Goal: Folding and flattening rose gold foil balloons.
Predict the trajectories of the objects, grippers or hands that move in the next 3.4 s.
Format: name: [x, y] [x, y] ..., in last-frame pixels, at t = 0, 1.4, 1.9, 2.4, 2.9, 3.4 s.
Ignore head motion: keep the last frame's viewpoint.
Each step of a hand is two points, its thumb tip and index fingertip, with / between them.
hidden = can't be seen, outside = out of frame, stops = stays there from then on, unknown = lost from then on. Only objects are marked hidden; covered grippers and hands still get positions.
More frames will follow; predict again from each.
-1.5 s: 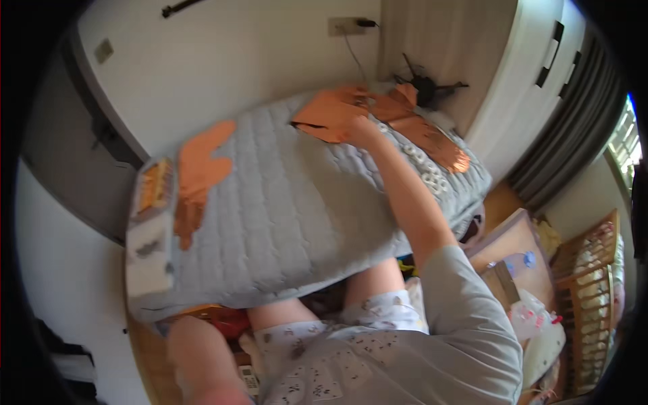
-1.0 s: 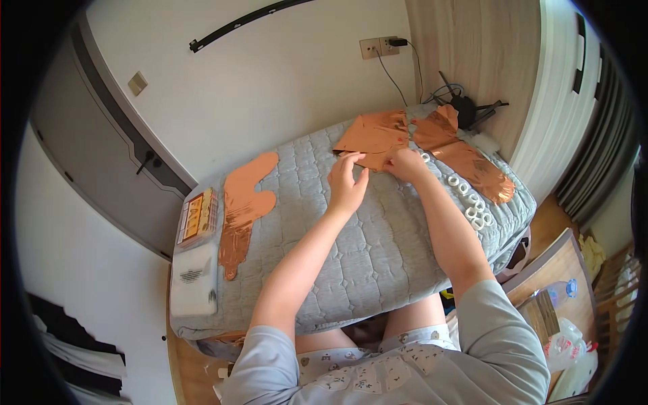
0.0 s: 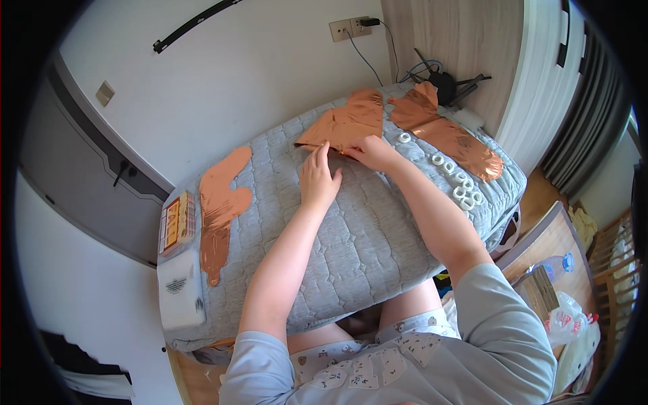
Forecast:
rose gold foil letter A balloon: [346, 126] [537, 174] [472, 290] [338, 241] [317, 264] [264, 280]
left hand: [338, 167]/[331, 147] [345, 163]/[334, 142] [386, 368]/[415, 328] [332, 321]/[311, 284] [278, 285]/[272, 273] [216, 295]/[203, 282]
right hand: [348, 152]/[348, 152] [561, 297]/[560, 297] [462, 246]/[484, 205] [296, 171]/[292, 152] [306, 203]/[304, 183] [232, 241]/[233, 222]

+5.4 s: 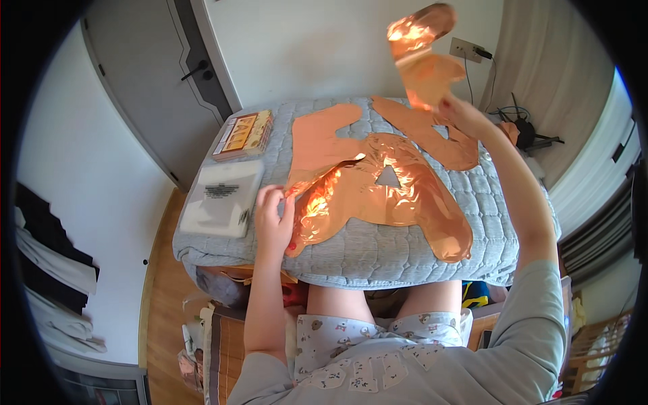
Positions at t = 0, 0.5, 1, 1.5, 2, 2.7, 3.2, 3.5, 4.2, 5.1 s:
rose gold foil letter F balloon: [420, 63] [456, 133] [457, 143] stops
rose gold foil letter F balloon: [319, 147] [357, 164] [405, 195] [384, 148] stops
rose gold foil letter L balloon: [509, 134] [509, 134] [509, 134] [509, 134] [509, 134] [526, 172] [539, 155] [531, 103] [355, 208] [380, 183]
left hand: [298, 195]/[293, 192] [367, 239]/[369, 229] [396, 284]/[400, 270] [331, 232]/[313, 204] [328, 240]/[303, 213] [381, 258]/[384, 220] [451, 261]/[467, 233] [446, 186]/[459, 151] [376, 265]/[375, 248] [391, 207]/[390, 204]
right hand: [451, 110]/[450, 106] [464, 178]/[465, 175] [421, 214]/[416, 193] [403, 218]/[405, 191] [390, 203]/[397, 178] [546, 220]/[542, 211] [565, 162]/[564, 160] [550, 78]/[550, 71] [398, 257]/[393, 254] [423, 213]/[422, 203]

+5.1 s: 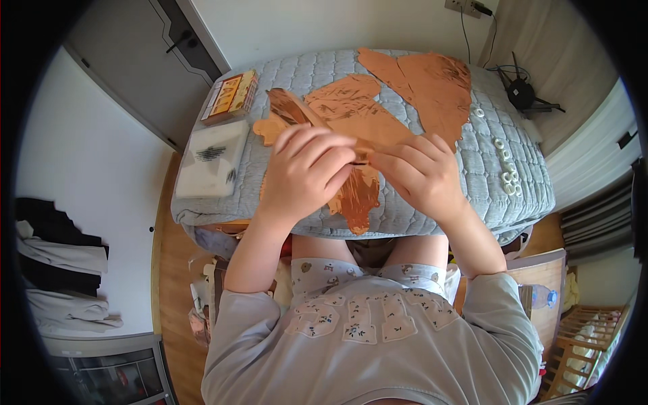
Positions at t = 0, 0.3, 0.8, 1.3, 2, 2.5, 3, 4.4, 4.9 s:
rose gold foil letter L balloon: [339, 140] [336, 143] [372, 178] [383, 183] [388, 190] [390, 203] [383, 217] [399, 23] [419, 158]
rose gold foil letter L balloon: hidden hidden hidden hidden hidden hidden hidden [223, 92] [231, 108]
left hand: [351, 162]/[347, 160] [354, 183]/[352, 172] [357, 161]/[357, 151] [370, 164]/[372, 151] [365, 169]/[363, 162] [371, 199]/[374, 181] [360, 206]/[360, 196] [165, 124]/[163, 124] [225, 164]/[224, 152]
right hand: [383, 168]/[379, 159] [374, 183]/[377, 180] [388, 167]/[382, 168] [388, 174]/[388, 174] [384, 187]/[386, 182] [383, 194]/[383, 189] [379, 201]/[378, 195] outside [381, 222]/[373, 219]

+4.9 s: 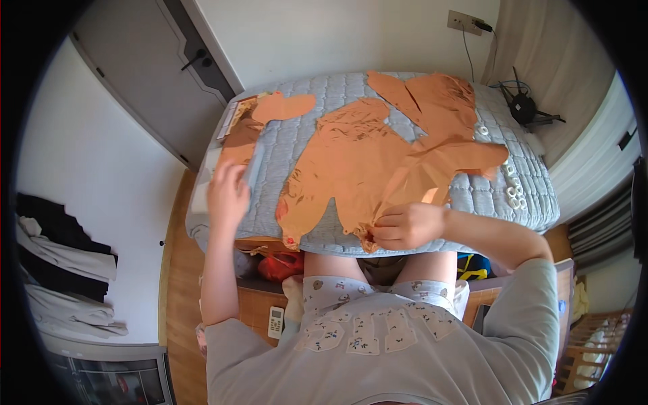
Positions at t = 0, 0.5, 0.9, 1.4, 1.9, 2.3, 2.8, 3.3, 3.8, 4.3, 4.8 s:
rose gold foil letter L balloon: [425, 177] [428, 195] [429, 200] [425, 199] [478, 208] [471, 268] [365, 153] [360, 163] [359, 161] [360, 157] [355, 156]
left hand: [241, 184]/[240, 172] [384, 183]/[382, 170] [408, 163]/[404, 158] [400, 163]/[396, 153] [434, 219]/[439, 212] [418, 256]/[422, 249] [320, 104]/[320, 104] [334, 118]/[320, 110] unknown
right hand: [391, 240]/[383, 237] [402, 280]/[397, 275] [406, 287]/[410, 276] [404, 286]/[401, 276] [475, 232]/[494, 208] [499, 250]/[479, 231] [416, 81]/[416, 73] [378, 149]/[378, 146] [384, 154]/[382, 148] [390, 155]/[385, 146] [393, 154]/[386, 144]

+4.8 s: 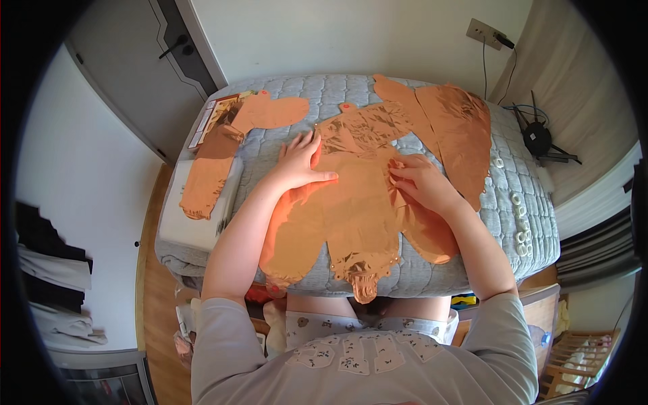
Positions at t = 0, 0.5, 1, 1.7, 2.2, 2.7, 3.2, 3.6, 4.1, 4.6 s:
rose gold foil letter F balloon: [462, 137] [462, 137] [462, 137] [462, 137] [477, 128] [472, 127] [469, 119] [470, 126] [468, 135] [468, 135]
right hand: [400, 184]/[393, 171] [399, 183]/[393, 171] [400, 187]/[398, 176] [408, 128]/[407, 105] [405, 99]/[407, 96] [405, 96]/[406, 92] [408, 105]/[409, 100] [402, 103]/[405, 95] [397, 127]/[400, 125] [409, 204]/[401, 187]

